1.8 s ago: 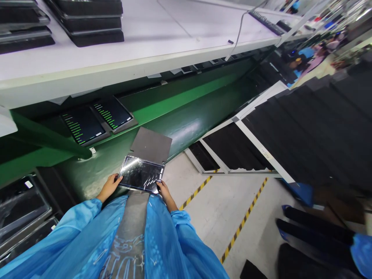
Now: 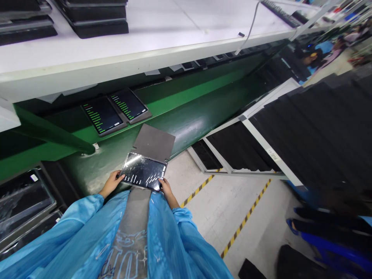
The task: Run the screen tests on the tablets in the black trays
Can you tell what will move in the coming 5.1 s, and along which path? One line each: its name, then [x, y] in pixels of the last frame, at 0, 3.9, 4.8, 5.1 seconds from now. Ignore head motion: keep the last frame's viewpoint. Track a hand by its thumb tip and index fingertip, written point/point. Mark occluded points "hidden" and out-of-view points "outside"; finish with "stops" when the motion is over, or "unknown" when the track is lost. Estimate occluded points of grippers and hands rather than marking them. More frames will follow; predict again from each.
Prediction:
black tray with two tablets: hidden [51, 221] [39, 224] [39, 224]
left hand: [124, 175]/[122, 173] outside outside/[9, 238] [3, 248]/[14, 233]
right hand: [159, 179]/[159, 178] [75, 182]/[81, 173] [22, 204]/[20, 187] outside

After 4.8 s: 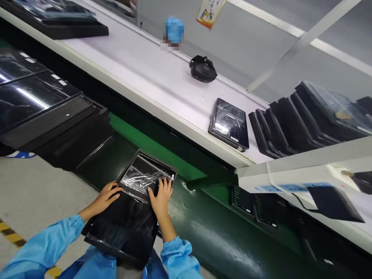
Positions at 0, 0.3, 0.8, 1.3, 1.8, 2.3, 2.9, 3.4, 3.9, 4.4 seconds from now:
left hand: [117, 195]/[122, 192] [118, 196]/[124, 192] [117, 197]/[123, 194] [105, 216]/[112, 204] [117, 248]/[130, 244] [78, 217]/[83, 213] [93, 225]/[98, 205] [101, 209]/[103, 203] unknown
right hand: [149, 189]/[157, 179] [145, 161]/[146, 158] [144, 161]/[144, 157] [166, 217]/[168, 210] [161, 217]/[165, 208] [158, 196]/[160, 190] [171, 180]/[180, 176] [139, 253]/[153, 230] [152, 229]/[155, 218] [157, 240]/[160, 224]

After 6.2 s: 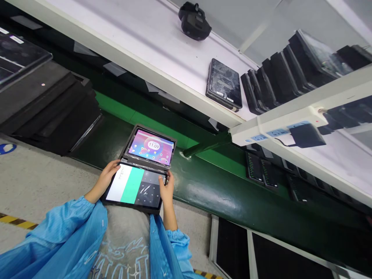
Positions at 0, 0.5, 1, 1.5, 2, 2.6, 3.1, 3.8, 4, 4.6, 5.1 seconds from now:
left hand: [120, 165]/[120, 161] [132, 170]/[121, 157] [132, 164]/[125, 154] [129, 148]/[127, 151] [127, 153]/[128, 152] [113, 199]/[114, 175] [111, 179]/[107, 162] [123, 156]/[122, 152] [130, 150]/[127, 144] [154, 141]/[142, 126] [158, 140]/[147, 127]
right hand: [161, 176]/[167, 171] [165, 185]/[169, 180] [164, 184]/[169, 180] [167, 177]/[171, 173] [169, 164]/[170, 160] [173, 159]/[174, 157] [173, 161]/[174, 159] [170, 159]/[173, 153] stops

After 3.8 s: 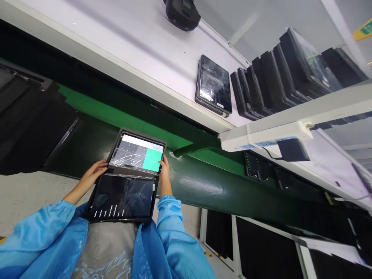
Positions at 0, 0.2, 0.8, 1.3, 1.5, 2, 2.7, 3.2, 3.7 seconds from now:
left hand: [107, 168]/[106, 161] [115, 160]/[112, 151] [141, 146]/[127, 130] [145, 145]/[133, 131] [139, 141]/[127, 130] [111, 183]/[103, 164] [102, 204]/[101, 183] [101, 203]/[101, 183] [99, 201]/[102, 184]
right hand: [160, 162]/[162, 155] [160, 163]/[162, 155] [160, 162]/[163, 155] [160, 161]/[162, 156] [158, 162]/[162, 156] [159, 174]/[164, 168] [128, 175]/[128, 166] [125, 162]/[124, 155] [149, 160]/[151, 156]

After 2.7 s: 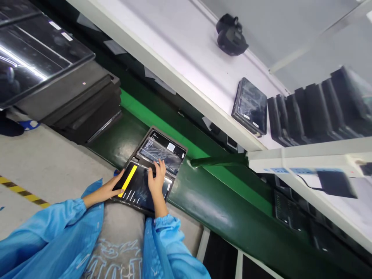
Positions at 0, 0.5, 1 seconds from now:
right hand: [151, 169]/[152, 161] [150, 157]/[150, 151] [171, 162]/[172, 159]

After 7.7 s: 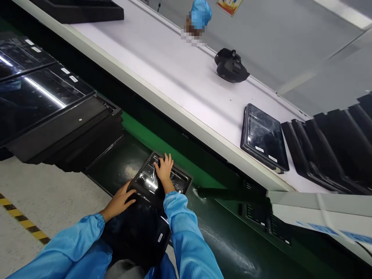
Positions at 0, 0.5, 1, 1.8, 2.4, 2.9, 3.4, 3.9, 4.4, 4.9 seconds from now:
black tray with two tablets: [148, 209] [149, 208] [149, 206] [147, 203] stops
left hand: [133, 198]/[137, 191] [134, 198]/[136, 192] [126, 202]/[130, 195] [95, 220]/[106, 211] [110, 222]/[111, 205] [117, 211]/[115, 198] [115, 207]/[115, 196] [110, 214]/[112, 208] stops
right hand: [155, 162]/[158, 159] [156, 163]/[157, 159] [176, 189]/[173, 185] [172, 197]/[174, 190] [161, 197]/[161, 191] [150, 252]/[171, 228] [176, 203]/[185, 198] [178, 191]/[192, 190] [174, 190]/[187, 184] [165, 192]/[175, 183]

